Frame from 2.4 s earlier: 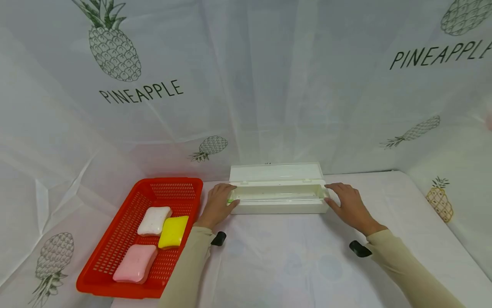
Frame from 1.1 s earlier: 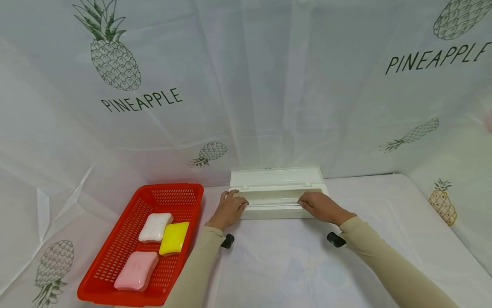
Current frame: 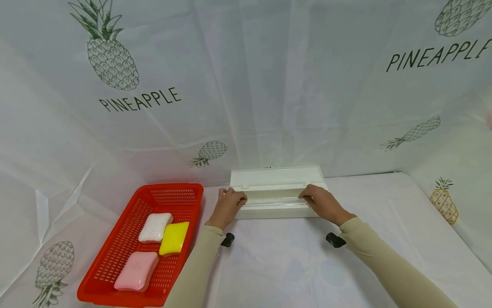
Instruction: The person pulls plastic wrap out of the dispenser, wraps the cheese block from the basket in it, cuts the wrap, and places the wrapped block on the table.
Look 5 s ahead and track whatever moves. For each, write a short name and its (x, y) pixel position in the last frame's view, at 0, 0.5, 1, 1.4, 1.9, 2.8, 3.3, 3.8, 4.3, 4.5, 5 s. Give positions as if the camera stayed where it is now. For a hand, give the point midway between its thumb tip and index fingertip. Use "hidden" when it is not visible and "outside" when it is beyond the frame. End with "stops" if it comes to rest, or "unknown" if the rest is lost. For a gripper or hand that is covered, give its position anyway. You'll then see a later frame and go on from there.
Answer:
left hand: (247, 205) (245, 206) (241, 205) (246, 202) (244, 202) (242, 203) (240, 204) (239, 203) (239, 201) stops
right hand: (305, 202) (309, 201) (310, 200) (310, 199) (313, 197) (321, 199) (323, 198) (324, 197) (326, 195) stops

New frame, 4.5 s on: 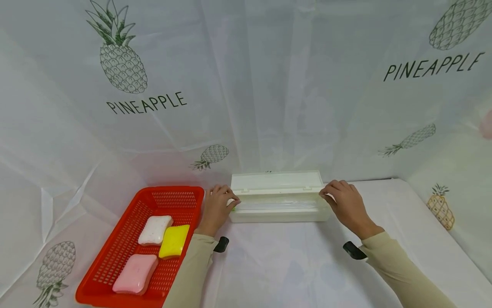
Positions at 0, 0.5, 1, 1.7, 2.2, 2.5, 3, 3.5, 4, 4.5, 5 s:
left hand: (239, 203) (239, 201) (239, 200) (238, 198) (236, 196) (236, 195) (235, 193) (234, 191) (233, 189) (232, 187) (230, 184)
right hand: (326, 198) (326, 196) (328, 195) (330, 193) (331, 192) (332, 190) (335, 188) (337, 186) (339, 183) (341, 180) (344, 178)

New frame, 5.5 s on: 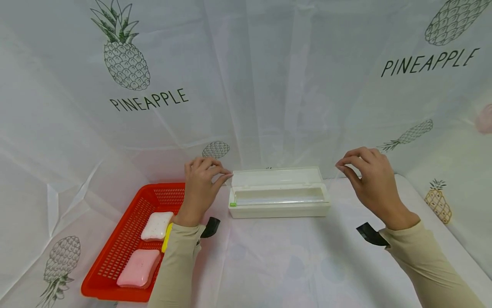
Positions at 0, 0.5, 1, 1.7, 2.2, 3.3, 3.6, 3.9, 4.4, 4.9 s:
clear plastic wrap sheet: (282, 186) (283, 184) (283, 184) (284, 181) (284, 179) (286, 178) (285, 178) (286, 179) (286, 185) (288, 202)
left hand: (230, 176) (229, 173) (228, 170) (228, 165) (227, 163) (225, 159) (224, 160) (224, 161) (222, 176) (225, 211)
right hand: (345, 169) (347, 164) (349, 161) (353, 155) (356, 151) (360, 146) (363, 148) (364, 150) (367, 165) (375, 200)

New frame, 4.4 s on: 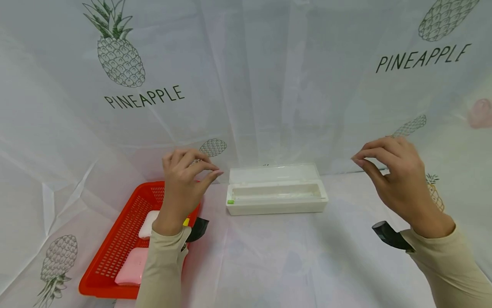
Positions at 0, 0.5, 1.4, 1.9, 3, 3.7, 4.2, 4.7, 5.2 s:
clear plastic wrap sheet: (283, 181) (285, 198) (284, 238) (282, 245) (281, 252) stops
left hand: (219, 173) (222, 208) (240, 288) (239, 303) outside (227, 294) (191, 236) (179, 229) (183, 236)
right hand: (362, 160) (370, 194) (348, 287) (341, 302) outside stops

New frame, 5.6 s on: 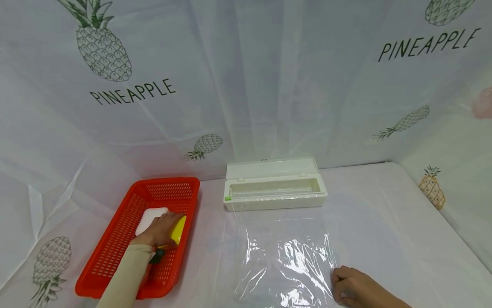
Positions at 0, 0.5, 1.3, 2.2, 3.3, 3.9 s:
yellow cheese block: (175, 231) (176, 229) (172, 220) (182, 213) (230, 233) (249, 246)
left hand: (180, 234) (179, 232) (171, 222) (179, 213) (232, 235) (253, 248)

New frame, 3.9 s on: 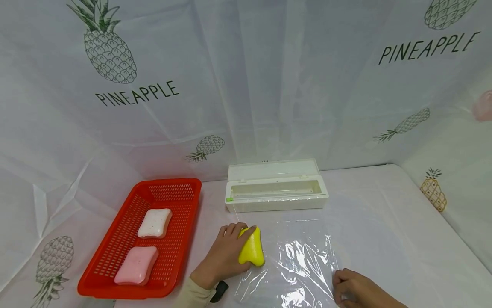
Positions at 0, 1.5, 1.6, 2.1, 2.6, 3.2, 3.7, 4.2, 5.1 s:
clear plastic wrap sheet: (282, 252) (282, 252) (282, 252) (282, 252) (283, 253) (282, 254) (283, 249) (282, 244) (281, 242)
yellow cheese block: (251, 247) (285, 266) (286, 267) (290, 266) (285, 264) stops
left hand: (255, 248) (291, 268) (292, 268) (297, 269) (271, 278) outside (250, 303) (251, 284) (277, 283)
right hand: outside outside outside outside outside outside (343, 302) (336, 272) (306, 280)

